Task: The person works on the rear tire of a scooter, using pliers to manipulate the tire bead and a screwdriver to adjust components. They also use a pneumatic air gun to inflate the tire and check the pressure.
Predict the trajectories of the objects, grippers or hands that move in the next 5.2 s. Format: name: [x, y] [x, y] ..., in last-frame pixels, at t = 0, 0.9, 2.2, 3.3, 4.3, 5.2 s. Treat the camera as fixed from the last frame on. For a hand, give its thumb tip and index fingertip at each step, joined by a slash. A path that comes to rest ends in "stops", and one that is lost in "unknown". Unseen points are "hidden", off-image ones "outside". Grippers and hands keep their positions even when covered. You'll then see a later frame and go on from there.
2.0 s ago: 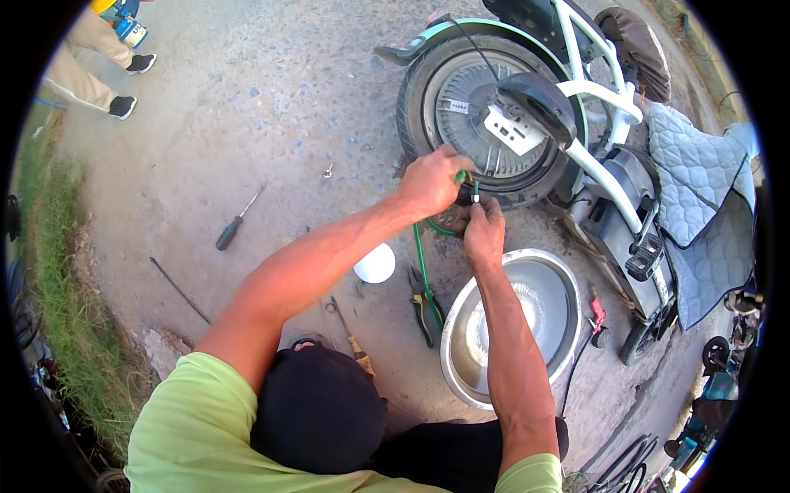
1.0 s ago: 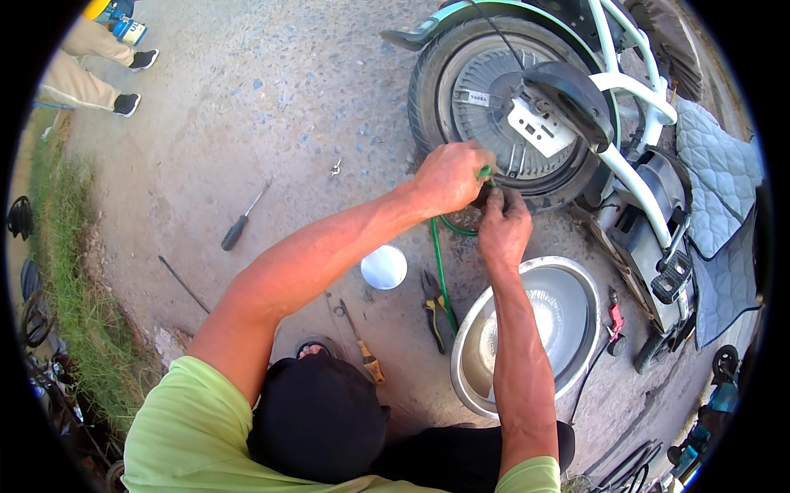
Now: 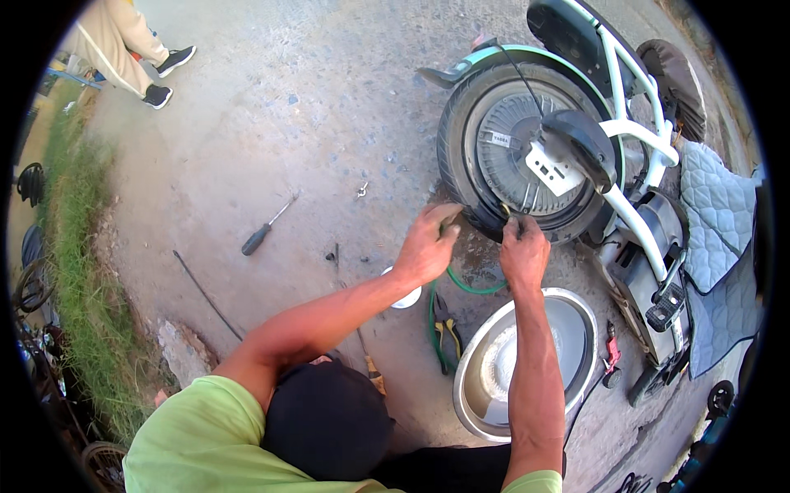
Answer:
green air hose: [459, 283] [442, 309] [438, 307] [435, 301] [438, 299] [443, 302]
left hand: [455, 227]/[458, 210] [426, 139]/[456, 139] [487, 206]/[499, 199] [493, 210]/[502, 204] [494, 211]/[501, 204] [427, 226]/[424, 210]

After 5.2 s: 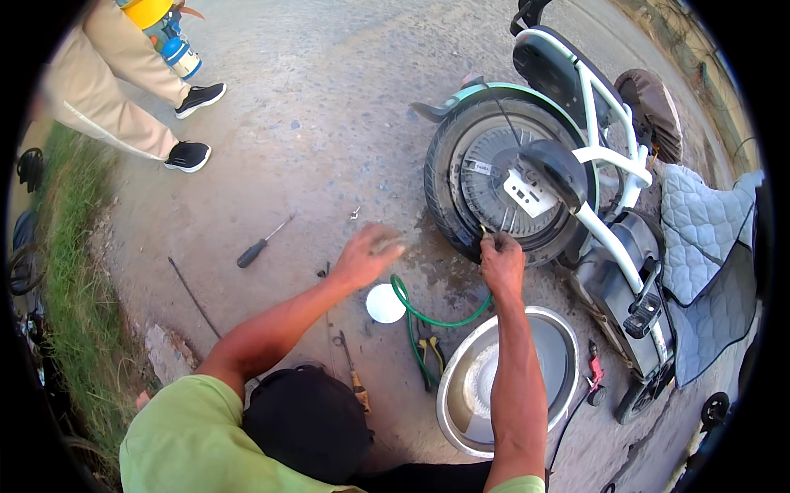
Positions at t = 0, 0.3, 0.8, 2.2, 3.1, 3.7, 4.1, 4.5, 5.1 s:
green air hose: [426, 319] [427, 324] [439, 341] [435, 294] [430, 302] [405, 341] stops
left hand: [412, 246]/[409, 232] [417, 305]/[410, 273] [437, 337]/[432, 309] [447, 229]/[448, 202] [433, 231]/[418, 210] [453, 222]/[455, 202] [453, 222]/[455, 201] [453, 223]/[453, 200] [453, 221]/[446, 206]

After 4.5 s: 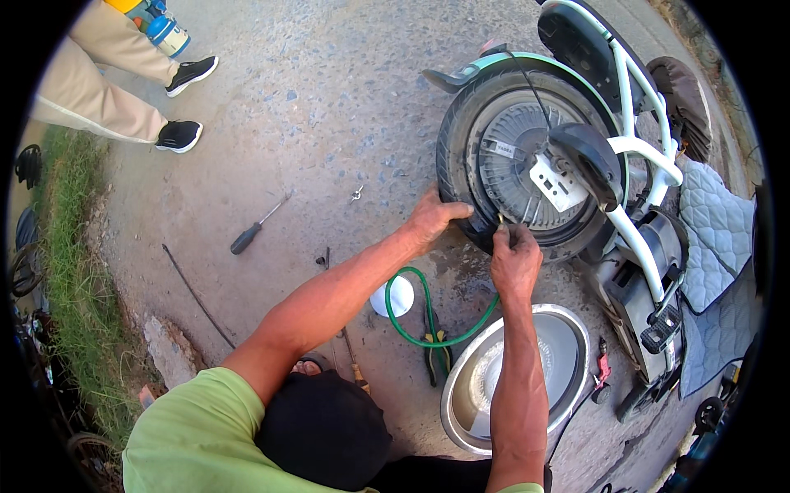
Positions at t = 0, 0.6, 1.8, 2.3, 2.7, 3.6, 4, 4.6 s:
green air hose: [411, 339] [410, 339] [441, 322] [466, 309] [465, 304] [468, 310] [393, 381] [328, 325]
left hand: [470, 209]/[470, 182] [469, 207]/[461, 188] [433, 262]/[440, 255] [472, 235]/[481, 238] [477, 219]/[479, 220] [478, 220]/[482, 218] [391, 293]/[399, 292] [376, 261]/[373, 235]
right hand: [502, 227]/[505, 234] [503, 227]/[505, 234] [503, 225]/[505, 229] [503, 224]/[507, 229] [504, 224]/[510, 230] [528, 251]/[528, 259] [468, 323]/[457, 332] [385, 362]/[389, 355]

